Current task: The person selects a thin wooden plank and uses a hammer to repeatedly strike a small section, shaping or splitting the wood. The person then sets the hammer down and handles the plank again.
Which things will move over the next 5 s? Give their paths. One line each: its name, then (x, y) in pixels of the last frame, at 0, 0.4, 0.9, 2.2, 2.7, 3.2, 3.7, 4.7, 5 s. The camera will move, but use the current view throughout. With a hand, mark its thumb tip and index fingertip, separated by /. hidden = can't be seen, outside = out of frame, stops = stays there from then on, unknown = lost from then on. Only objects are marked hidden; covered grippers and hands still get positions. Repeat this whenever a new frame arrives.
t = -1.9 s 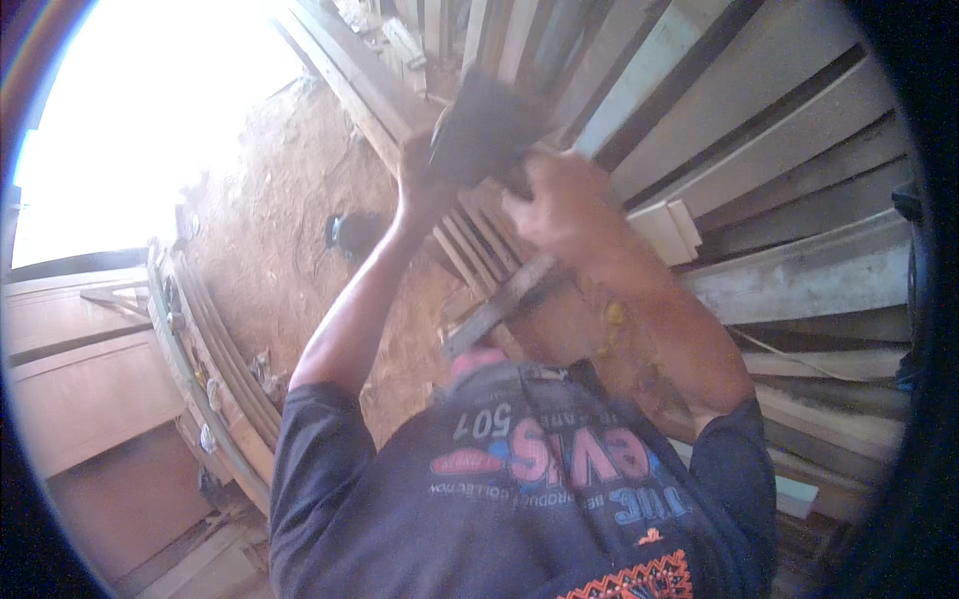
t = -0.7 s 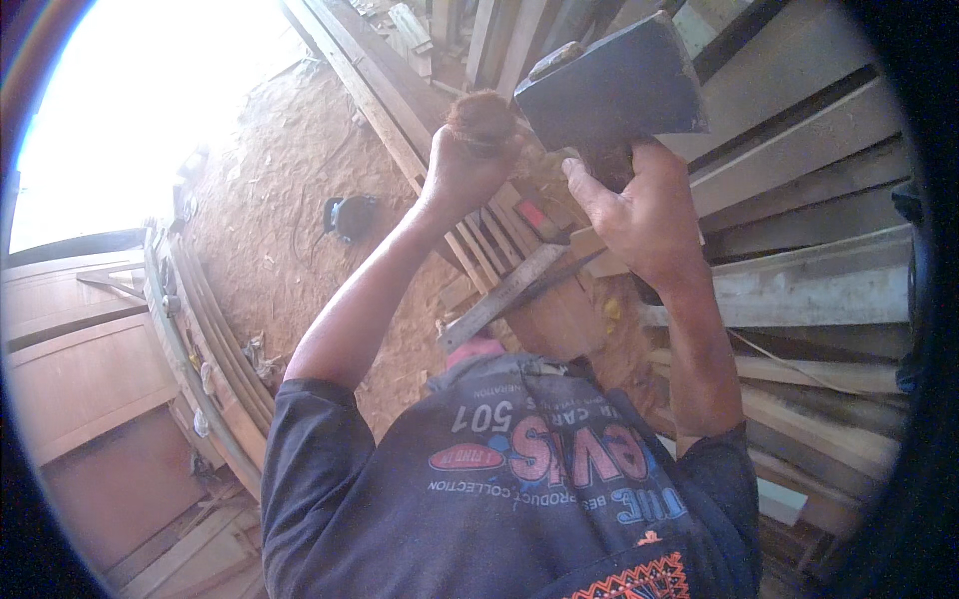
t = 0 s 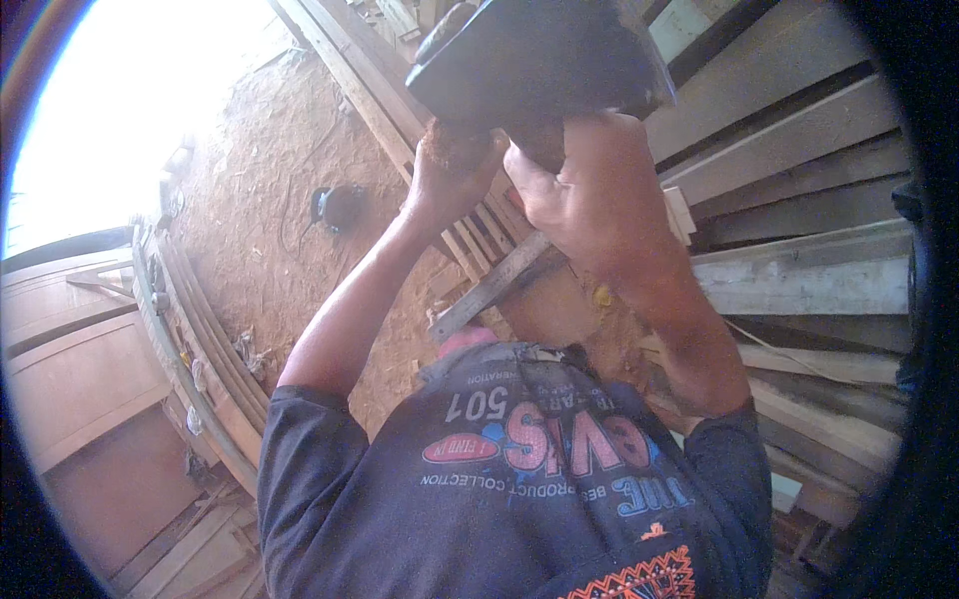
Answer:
axe-head hammer with dark handle: (536, 67) (497, 110) (615, 141) (549, 92) (488, 152) (644, 148) (658, 122) (585, 157) (642, 152)
wide chisel with frayed wooden handle: (454, 150) (457, 141) (460, 130) (472, 161) (476, 152) (482, 143) (478, 151) (458, 161) (489, 170)
left hand: (499, 146)/(493, 130) (491, 176)/(494, 154) (502, 145)/(491, 132) (524, 161)/(523, 135) (510, 184)/(510, 159) (530, 165)/(520, 159) (522, 166)/(516, 155) (508, 172)/(509, 153) (530, 181)/(533, 163)
right hand: (505, 155)/(531, 146) (506, 212)/(527, 205) (589, 212)/(596, 185) (555, 177)/(577, 161) (521, 225)/(542, 207) (609, 221)/(618, 195) (611, 208)/(622, 179) (581, 226)/(590, 205) (600, 228)/(612, 214)

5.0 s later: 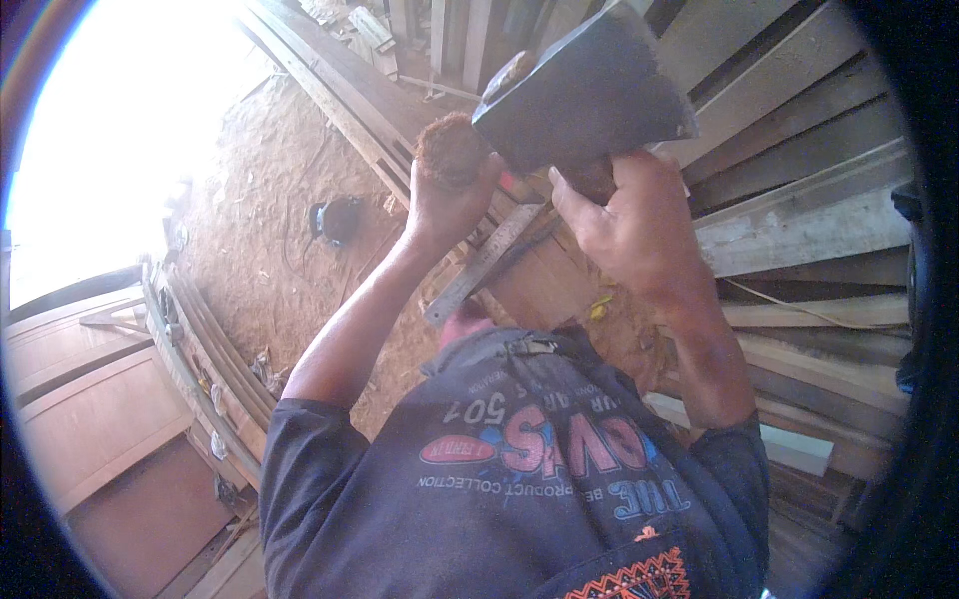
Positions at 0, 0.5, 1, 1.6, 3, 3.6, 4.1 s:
axe-head hammer with dark handle: (584, 102) (549, 110) (493, 97) (461, 130) (442, 69) (414, 87) (421, 104)
wide chisel with frayed wooden handle: (451, 153) (406, 142) (403, 148) (400, 153) hidden hidden (378, 138)
left hand: (493, 157)/(493, 139) (453, 134)/(451, 130) (458, 137)/(457, 118) (444, 145)/(437, 134) (430, 109)/(420, 80) (432, 106)/(424, 81) (425, 122)/(425, 106)
right hand: (554, 183)/(568, 169) (540, 186)/(547, 166) (481, 177)/(496, 163) (484, 175)/(502, 160) (429, 145)/(450, 128) (442, 132)/(454, 120) (451, 151)/(472, 136)

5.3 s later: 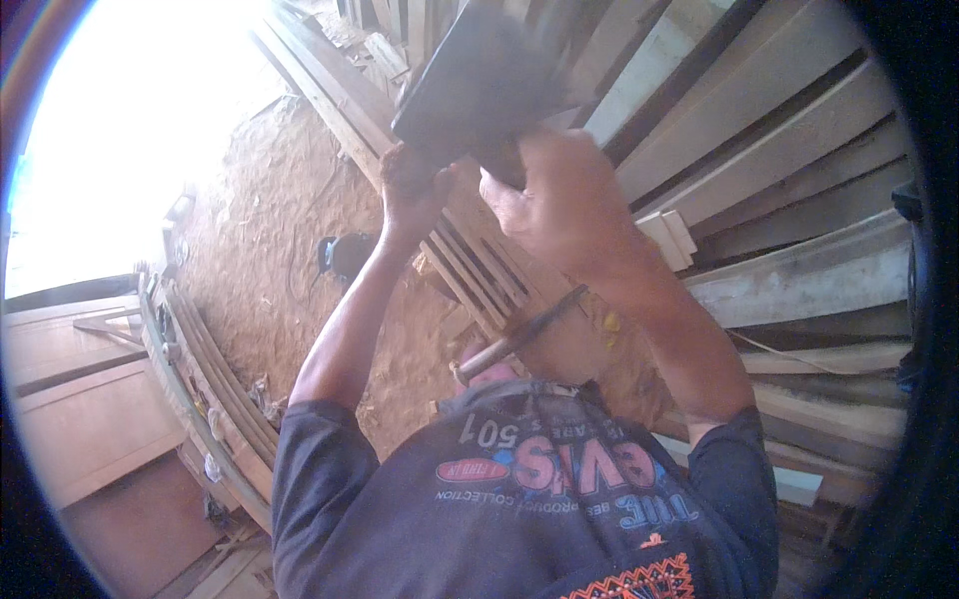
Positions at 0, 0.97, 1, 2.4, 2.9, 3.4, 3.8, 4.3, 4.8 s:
axe-head hammer with dark handle: (482, 93) (512, 147) (523, 145) (510, 225) (607, 195) (541, 208) (541, 226) (499, 247) (654, 277)
wide chisel with frayed wooden handle: (409, 172) hidden hidden (442, 237) (475, 219) hidden hidden hidden (455, 219)
left hand: (458, 169)/(450, 155) (486, 203)/(486, 185) (485, 206)/(488, 189) (505, 227)/(503, 201) (509, 222)/(511, 208) (524, 258)/(518, 229) (511, 263)/(514, 242) (510, 256)/(510, 244) (510, 210)/(488, 218)
right hand: (488, 176)/(506, 160) (512, 234)/(531, 222) (515, 236)/(533, 223) (532, 282)/(555, 272) (587, 266)/(591, 240) (550, 291)/(564, 280) (542, 313)/(557, 303) (527, 289)/(550, 279) (632, 321)/(640, 301)

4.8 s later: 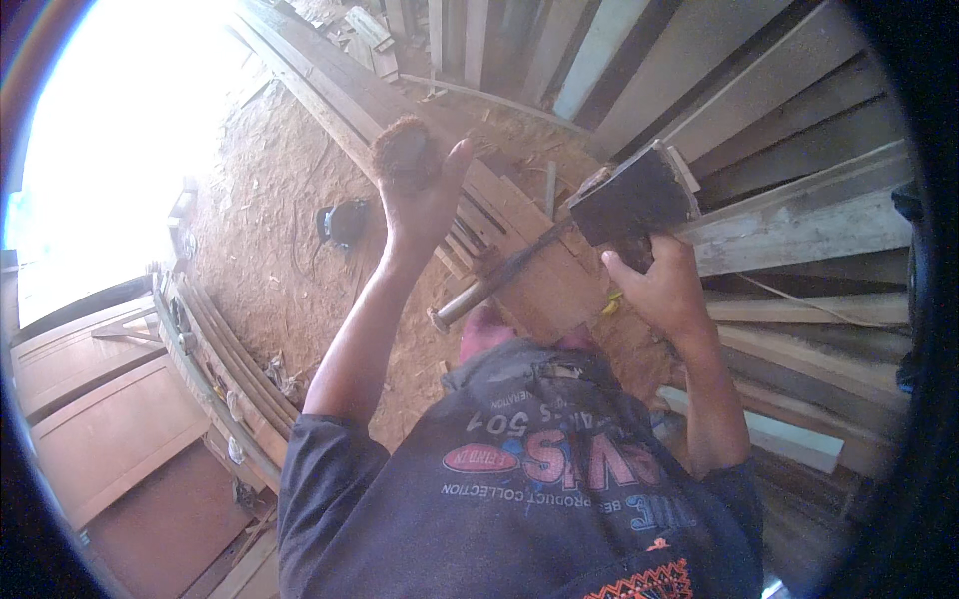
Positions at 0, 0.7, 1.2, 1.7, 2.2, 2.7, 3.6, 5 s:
axe-head hammer with dark handle: (634, 202) (646, 157) (645, 160) (503, 183) (573, 303) (593, 256) (518, 55) (413, 132)
wide chisel with frayed wooden handle: (406, 159) (394, 178) (439, 160) (393, 180) (341, 205) (394, 128) (394, 105) hidden
left hand: (462, 142)/(441, 154) (468, 163)/(447, 185) (502, 155)/(480, 159) (506, 178)/(485, 171) (329, 157)/(318, 174) (453, 113)/(430, 131) (429, 99)/(414, 91) (444, 155)/(438, 136)
right hand: (613, 252)/(621, 230) (594, 221)/(602, 193) (593, 229)/(604, 196) (532, 248)/(548, 239) (565, 351)/(577, 330) (576, 305)/(586, 280) (477, 134)/(486, 107) (457, 183)/(475, 164)

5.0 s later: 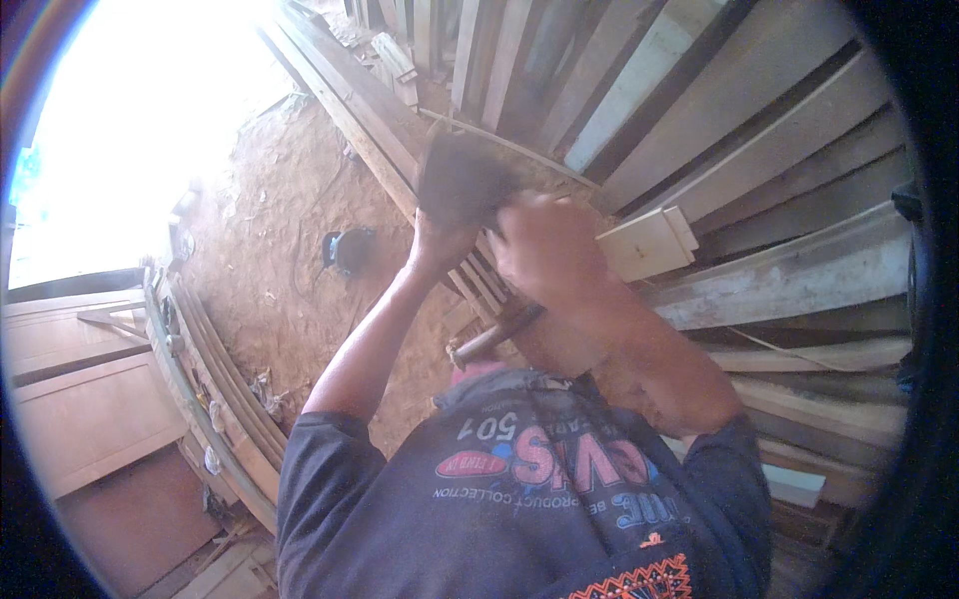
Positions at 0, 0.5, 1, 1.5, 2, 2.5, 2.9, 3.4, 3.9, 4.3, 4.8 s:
axe-head hammer with dark handle: (465, 180) (507, 149) (477, 197) (485, 197) (521, 189) (528, 196) (583, 178) (486, 225) (572, 342) stops
wide chisel with frayed wooden handle: hidden hidden hidden hidden (438, 203) (448, 211) (457, 218) (437, 199) (411, 175) (363, 285) (489, 273)
long narrow chisel: (502, 329) (502, 329) (502, 329) (502, 329) (502, 329) (502, 329) (502, 329) (502, 329) (502, 329) (502, 329) (551, 314)
left hand: (479, 202)/(475, 182) (483, 184)/(481, 170) (482, 192)/(484, 177) (493, 192)/(496, 175) (475, 210)/(472, 203) (498, 225)/(496, 211) (499, 223)/(500, 206) (501, 239)/(503, 224) (475, 182)/(453, 190) (408, 277)/(399, 270) (501, 272)/(515, 254)
right hand: (501, 234)/(518, 218) (510, 220)/(529, 201) (501, 248)/(517, 226) (510, 246)/(530, 231) (530, 243)/(551, 231) (518, 270)/(534, 249) (546, 263)/(556, 232) (506, 282)/(526, 267) (552, 374)/(570, 355) (542, 350)/(558, 336) (498, 324)/(502, 321)

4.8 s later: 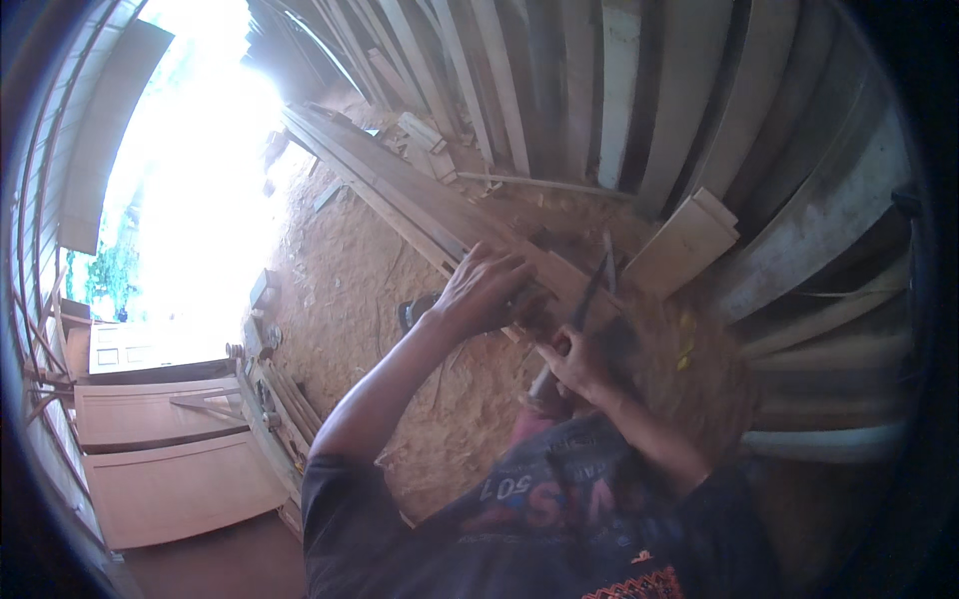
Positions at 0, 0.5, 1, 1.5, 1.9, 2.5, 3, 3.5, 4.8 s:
wide chisel with frayed wooden handle: (517, 299) (476, 226) (472, 225) stops
long narrow chisel: (577, 322) (582, 277) (543, 342) (485, 272) (547, 318) (601, 361) (619, 374) (632, 377) (513, 301)
left hand: (523, 296)/(532, 276) (500, 237)/(504, 229) (488, 221)/(488, 194) (461, 297)/(445, 281) (498, 335)/(474, 298) (485, 320)/(506, 266) (489, 325)/(479, 264) (489, 329)/(475, 276) (452, 274)/(459, 222)
right hand: (547, 348)/(553, 345) (648, 395)/(681, 366) (619, 437)/(641, 421) (590, 369)/(606, 359) (639, 399)/(646, 396) (650, 449)/(654, 413) (646, 445)/(644, 415) (654, 437)/(637, 404) (563, 393)/(558, 347)

